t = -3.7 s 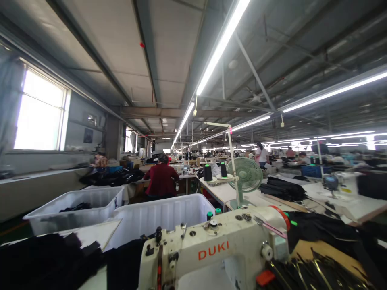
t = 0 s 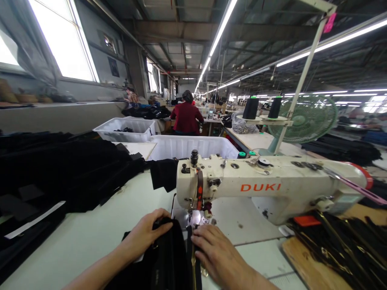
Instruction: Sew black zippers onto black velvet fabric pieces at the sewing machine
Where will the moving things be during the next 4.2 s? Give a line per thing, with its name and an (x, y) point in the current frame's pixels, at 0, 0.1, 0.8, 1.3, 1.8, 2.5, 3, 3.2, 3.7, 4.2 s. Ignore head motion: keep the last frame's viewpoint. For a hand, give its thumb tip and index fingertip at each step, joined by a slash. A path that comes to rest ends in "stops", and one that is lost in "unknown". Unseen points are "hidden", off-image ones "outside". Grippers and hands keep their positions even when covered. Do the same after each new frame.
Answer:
black zipper with gold teeth: (194, 262) (198, 263) (197, 259) (198, 257) (197, 246) (197, 244) (200, 276) (201, 285) (217, 238) (199, 282)
black velvet piece with leather tab and white label: (158, 258) (166, 256) (163, 249) (160, 249) (162, 239) (162, 236) (156, 265) (153, 284) (152, 269) (152, 287)
left hand: (169, 221)/(171, 220) (178, 229)/(183, 214) (185, 265)/(195, 230) (179, 264)/(192, 234) (183, 254)/(194, 226) (182, 254)/(192, 225) (189, 289)/(197, 247) outside (164, 263)/(169, 271) outside
right hand: (198, 255)/(190, 243) (199, 254)/(191, 244) (197, 253)/(190, 240) (196, 252)/(191, 233) (193, 238)/(191, 224) (195, 236)/(192, 219) (212, 252)/(197, 238) outside (237, 245)/(229, 248) outside

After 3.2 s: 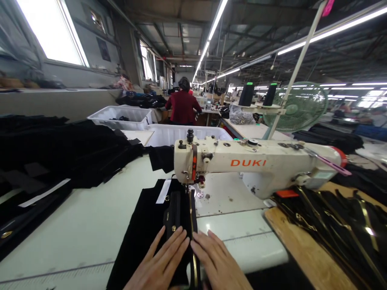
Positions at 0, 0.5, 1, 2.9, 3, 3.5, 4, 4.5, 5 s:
black zipper with gold teeth: (194, 238) (208, 201) (193, 234) (190, 211) (191, 213) (190, 220) (191, 219) (190, 217) (190, 205)
black velvet piece with leather tab and white label: (154, 234) (153, 218) (154, 233) (159, 205) (160, 208) (158, 210) (159, 210) (158, 211) (158, 198)
left hand: (178, 268)/(193, 241) (163, 215)/(167, 224) (162, 270)/(192, 250) (184, 235)/(194, 225) (184, 236)/(193, 227) (181, 262)/(195, 227) (185, 269)/(197, 229) (183, 271)/(195, 232) (182, 223)/(194, 215)
right hand: (207, 266)/(192, 241) (224, 204)/(217, 208) (196, 273)/(187, 263) (198, 198)/(190, 196) (199, 198)/(190, 193) (197, 193)/(193, 189) (196, 191)/(193, 189) (197, 186)/(194, 182) (199, 203)/(188, 194)

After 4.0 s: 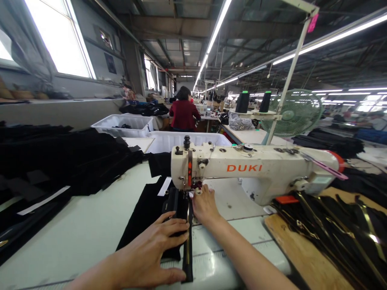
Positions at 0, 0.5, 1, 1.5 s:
black zipper with gold teeth: (189, 230) (188, 228) (187, 215) (187, 204)
black velvet piece with leather tab and white label: (155, 219) (154, 220) (155, 209) (157, 196)
left hand: (180, 285)/(193, 240) (178, 287)/(191, 243) (178, 233)/(191, 225) (179, 229)/(192, 212)
right hand: (194, 199)/(191, 197) (195, 195)/(193, 191) (197, 213)/(186, 203) (197, 218)/(186, 216)

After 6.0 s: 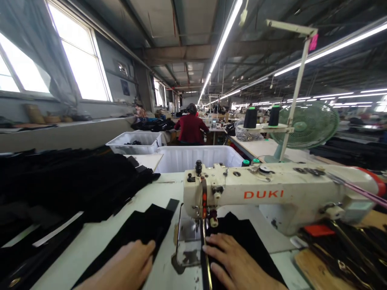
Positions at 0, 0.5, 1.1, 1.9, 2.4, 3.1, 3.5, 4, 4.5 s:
black zipper with gold teeth: (205, 254) (205, 259) (203, 256) (201, 252) (201, 252) (201, 247) (204, 263) (204, 268) (205, 261)
black velvet piece with leather tab and white label: (242, 250) (244, 259) (240, 258) (238, 255) (238, 254) (237, 249) (239, 259) (240, 263) (241, 254)
plain black velvet piece: (133, 246) (150, 250) (169, 256) (168, 251) (169, 251) (169, 246) (168, 258) (160, 284) (154, 285)
right hand: (211, 268)/(201, 250) (208, 279)/(200, 259) (206, 270)/(202, 248) (208, 264)/(200, 249) (209, 264)/(200, 248) (203, 253)/(198, 236) (205, 254)/(198, 235) outside outside

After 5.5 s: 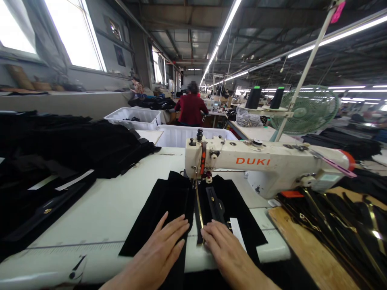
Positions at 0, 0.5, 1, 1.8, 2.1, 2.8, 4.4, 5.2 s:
black zipper with gold teeth: (199, 212) (198, 212) (198, 212) (198, 212) (198, 211) (199, 212) (196, 195) (195, 185)
black velvet piece with leather tab and white label: (229, 214) (228, 216) (228, 216) (228, 215) (228, 216) (228, 216) (222, 197) (219, 187)
plain black velvet piece: (160, 219) (162, 220) (166, 219) (164, 219) (165, 218) (166, 216) hidden (170, 180)
left hand: (180, 243)/(192, 225) (181, 249)/(189, 230) (188, 260)/(202, 239) (185, 253)/(196, 240) (179, 255)/(194, 240) (184, 255)/(199, 247) unknown
right hand: (209, 243)/(197, 234) (204, 247)/(198, 245) (205, 247)/(197, 234) (200, 244)/(197, 243) (201, 243)/(195, 243) (203, 251)/(197, 239) (196, 213)/(195, 210) (200, 194)/(197, 186)

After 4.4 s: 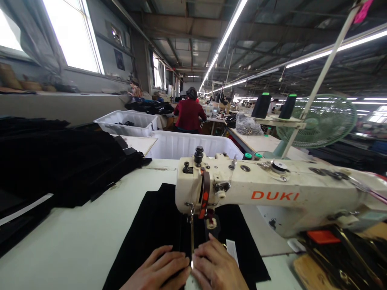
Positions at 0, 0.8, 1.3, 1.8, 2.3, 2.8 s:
black zipper with gold teeth: (192, 235) (192, 217) (192, 221) (192, 219) stops
black velvet piece with leather tab and white label: (229, 240) (224, 220) stops
right hand: (193, 267)/(190, 263) (198, 231)/(194, 218) (199, 225)/(195, 216) (200, 222)/(200, 214) (193, 232)/(192, 232) (193, 233)/(192, 232)

